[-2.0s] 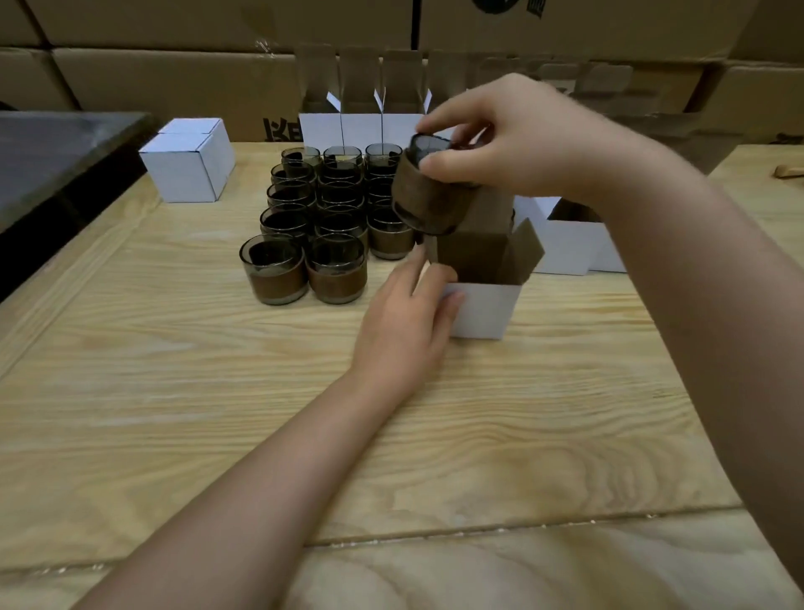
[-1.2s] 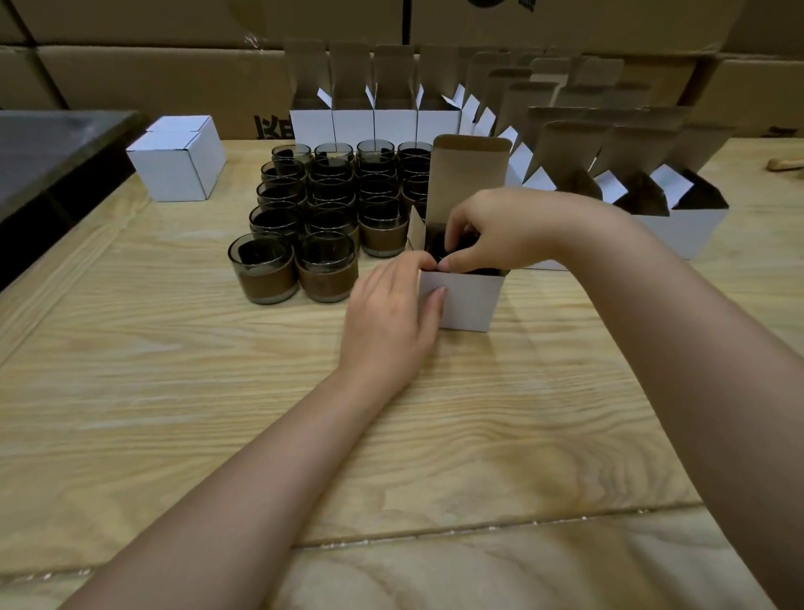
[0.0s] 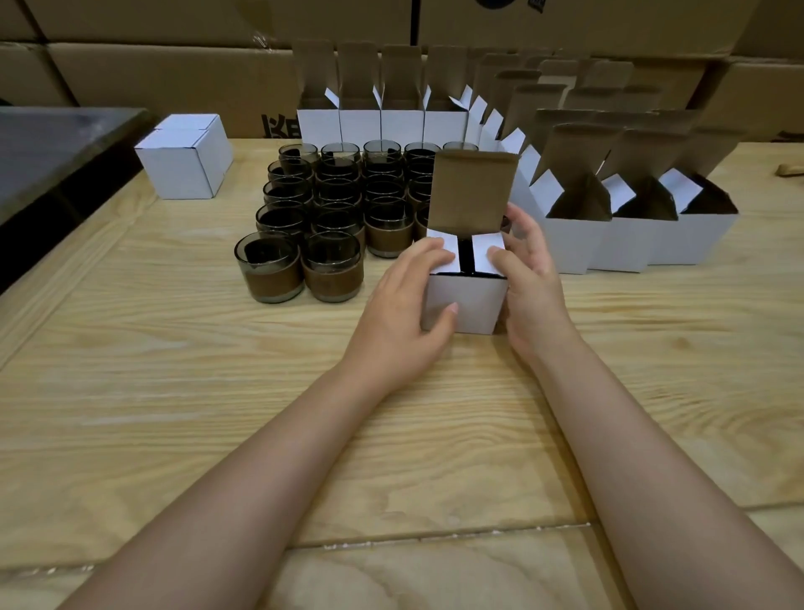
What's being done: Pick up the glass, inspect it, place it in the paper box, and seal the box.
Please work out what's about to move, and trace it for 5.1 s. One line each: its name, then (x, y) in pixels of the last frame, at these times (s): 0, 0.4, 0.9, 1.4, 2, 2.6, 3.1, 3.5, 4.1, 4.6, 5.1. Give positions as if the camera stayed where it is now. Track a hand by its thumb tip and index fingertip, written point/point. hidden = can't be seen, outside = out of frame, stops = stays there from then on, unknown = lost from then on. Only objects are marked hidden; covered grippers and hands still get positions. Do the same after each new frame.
small white paper box: (466, 284) (466, 285) (464, 284) (463, 283) (463, 283) (463, 285) (400, 307) (162, 302) (167, 197) (165, 185) (158, 186)
left hand: (450, 304)/(448, 257) (452, 297)/(448, 254) (440, 273)/(427, 249) (427, 268)/(431, 243) (428, 263)/(439, 244) (416, 260)/(433, 255) (442, 330)/(410, 311) (193, 314)/(156, 294) (193, 235)/(155, 175) (184, 229)/(150, 161) (223, 216)/(240, 210)
right hand: (487, 249)/(498, 203) (495, 229)/(497, 222) (482, 267)/(485, 245) (478, 271)/(490, 255) (479, 271)/(492, 256) (500, 262)/(486, 242) (495, 255)/(475, 249) (488, 260)/(475, 248) (511, 251)/(484, 247) (506, 253)/(480, 248) (485, 263)/(466, 259)

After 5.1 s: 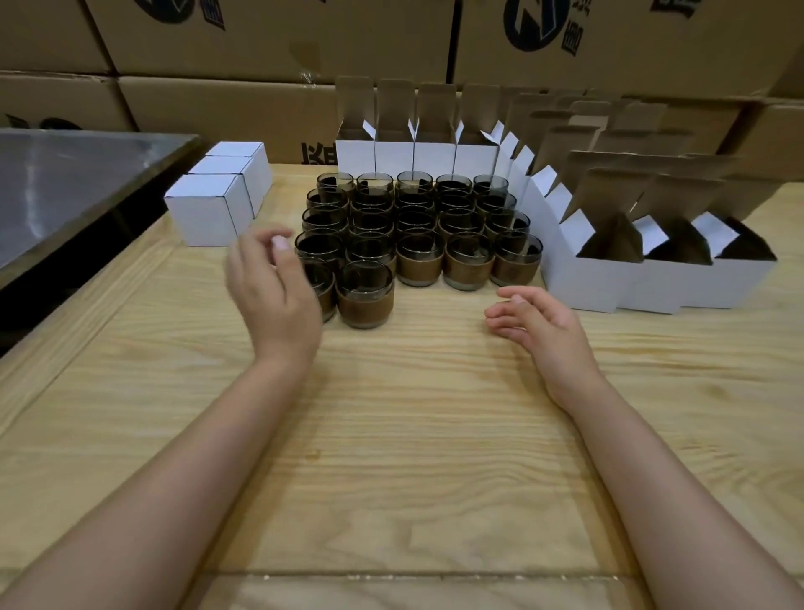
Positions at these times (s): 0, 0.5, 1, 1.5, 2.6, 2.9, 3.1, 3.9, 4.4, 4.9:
smoked glass with brown sleeve: (366, 294) (366, 294) (361, 293) (450, 314) (425, 320) (430, 322) (442, 329) (424, 315) (426, 312) (444, 330)
left hand: (271, 245)/(285, 239) (335, 280)/(349, 289) (315, 285)/(339, 299) (431, 307)/(405, 272) (431, 353)/(412, 289) (432, 352)/(418, 290) (444, 361)/(434, 294) (442, 347)/(414, 282) (444, 345)/(410, 281) (449, 360)/(434, 292)
right hand: (513, 298)/(495, 293) (429, 333)/(460, 269) (346, 319)/(368, 284) (422, 342)/(461, 280) (412, 350)/(432, 292) (405, 349)/(443, 294) (403, 330)/(457, 302) (446, 294)/(429, 280) (422, 342)/(428, 274) (411, 313)/(454, 297)

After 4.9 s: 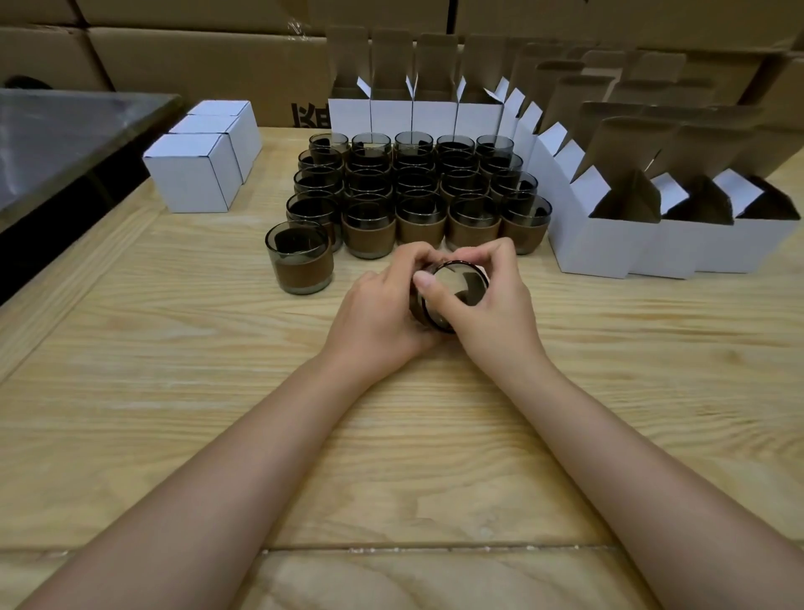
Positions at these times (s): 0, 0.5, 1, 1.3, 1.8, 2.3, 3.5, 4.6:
smoked glass with brown sleeve: (448, 296) (443, 292) (428, 262) (427, 264) (439, 266) (444, 275) (437, 273) (453, 286)
left hand: (453, 329)/(437, 255) (468, 328)/(440, 250) (457, 305)/(417, 236) (437, 271)/(425, 242) (407, 241)/(434, 267) (422, 241)/(441, 287) (411, 231)/(437, 289) (432, 244)/(448, 296)
right hand: (413, 277)/(460, 259) (478, 245)/(455, 259) (461, 280)/(444, 215) (443, 293)/(444, 215) (469, 250)/(445, 243) (464, 240)/(437, 262) (434, 313)/(443, 222) (418, 270)/(443, 244)

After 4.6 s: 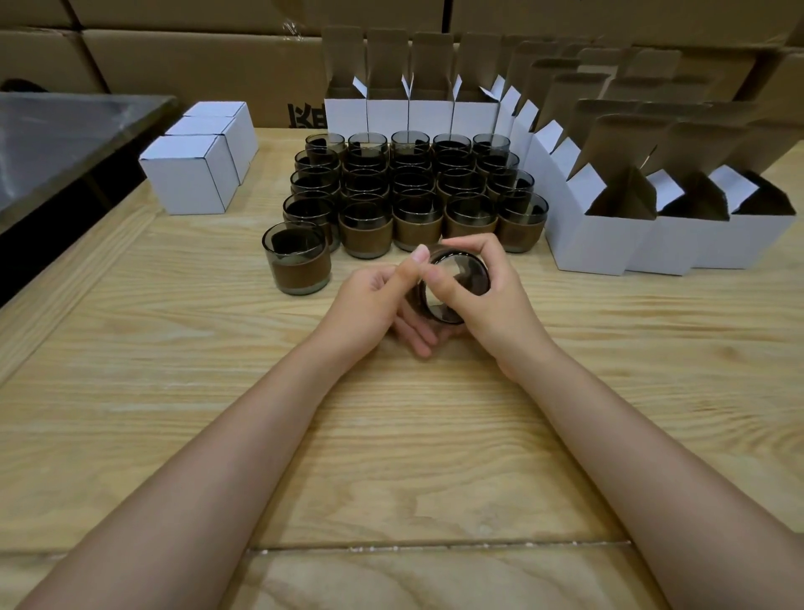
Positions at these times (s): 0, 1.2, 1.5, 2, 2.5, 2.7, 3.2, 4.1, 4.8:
smoked glass with brown sleeve: (450, 284) (442, 278) (439, 270) (431, 268) (427, 262) (427, 262) (428, 251) (424, 260) (423, 258)
left hand: (428, 243)/(445, 295) (421, 240)/(452, 291) (412, 232)/(447, 286) (421, 235)/(440, 257) (418, 255)/(428, 252) (419, 259)/(431, 253) (392, 235)/(438, 247) (405, 246)/(419, 248) (395, 235)/(433, 243)
right hand: (414, 269)/(439, 243) (471, 230)/(444, 260) (412, 283)/(434, 230) (401, 310)/(441, 219) (391, 293)/(468, 225) (391, 295)/(450, 261) (410, 280)/(442, 256) (403, 285)/(453, 251) (425, 273)/(435, 253)

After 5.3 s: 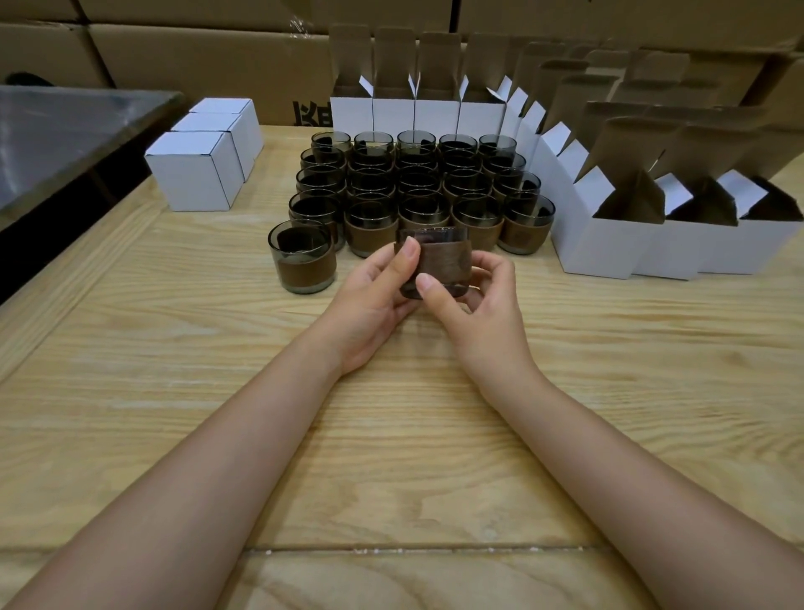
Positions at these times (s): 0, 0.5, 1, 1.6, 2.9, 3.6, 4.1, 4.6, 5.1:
left hand: (414, 243)/(440, 246) (400, 233)/(442, 244) (401, 235)/(425, 239) (407, 242)/(436, 244) (420, 250)/(433, 241) (426, 254)/(418, 222) (456, 300)/(425, 220) (462, 308)/(422, 212) (458, 300)/(429, 224)
right hand: (416, 277)/(460, 254) (438, 272)/(429, 263) (407, 275)/(447, 254) (446, 263)/(432, 264) (451, 266)/(439, 252) (459, 247)/(441, 245) (459, 242)/(438, 247) (458, 246)/(452, 253) (475, 243)/(437, 244)

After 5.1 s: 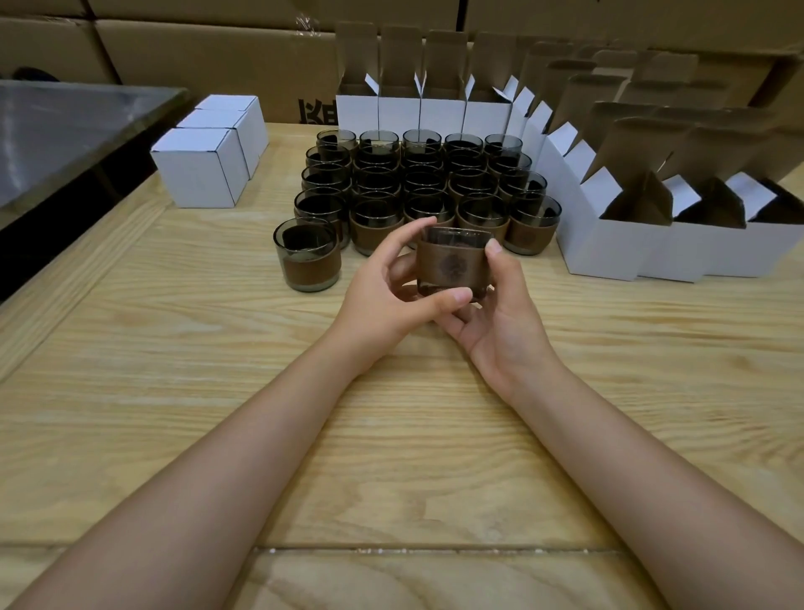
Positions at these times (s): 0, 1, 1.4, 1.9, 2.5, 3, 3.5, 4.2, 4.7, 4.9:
smoked glass with brown sleeve: (452, 263) (445, 271) (448, 279) (452, 275) (449, 275) (438, 280) (454, 274) (451, 282) (456, 268) (456, 268)
left hand: (463, 300)/(435, 223) (464, 317)/(434, 237) (451, 317)/(438, 241) (464, 327)/(442, 244) (469, 328)/(429, 246) (469, 319)/(418, 246) (479, 329)/(437, 238) (465, 322)/(439, 243) (473, 320)/(438, 236) (471, 316)/(436, 236)
right hand: (482, 243)/(443, 244) (462, 287)/(446, 233) (474, 261)/(444, 239) (484, 254)/(438, 262) (484, 236)/(450, 254) (467, 253)/(454, 242) (492, 232)/(442, 247) (474, 257)/(459, 244) (493, 231)/(451, 247) (494, 231)/(448, 245)

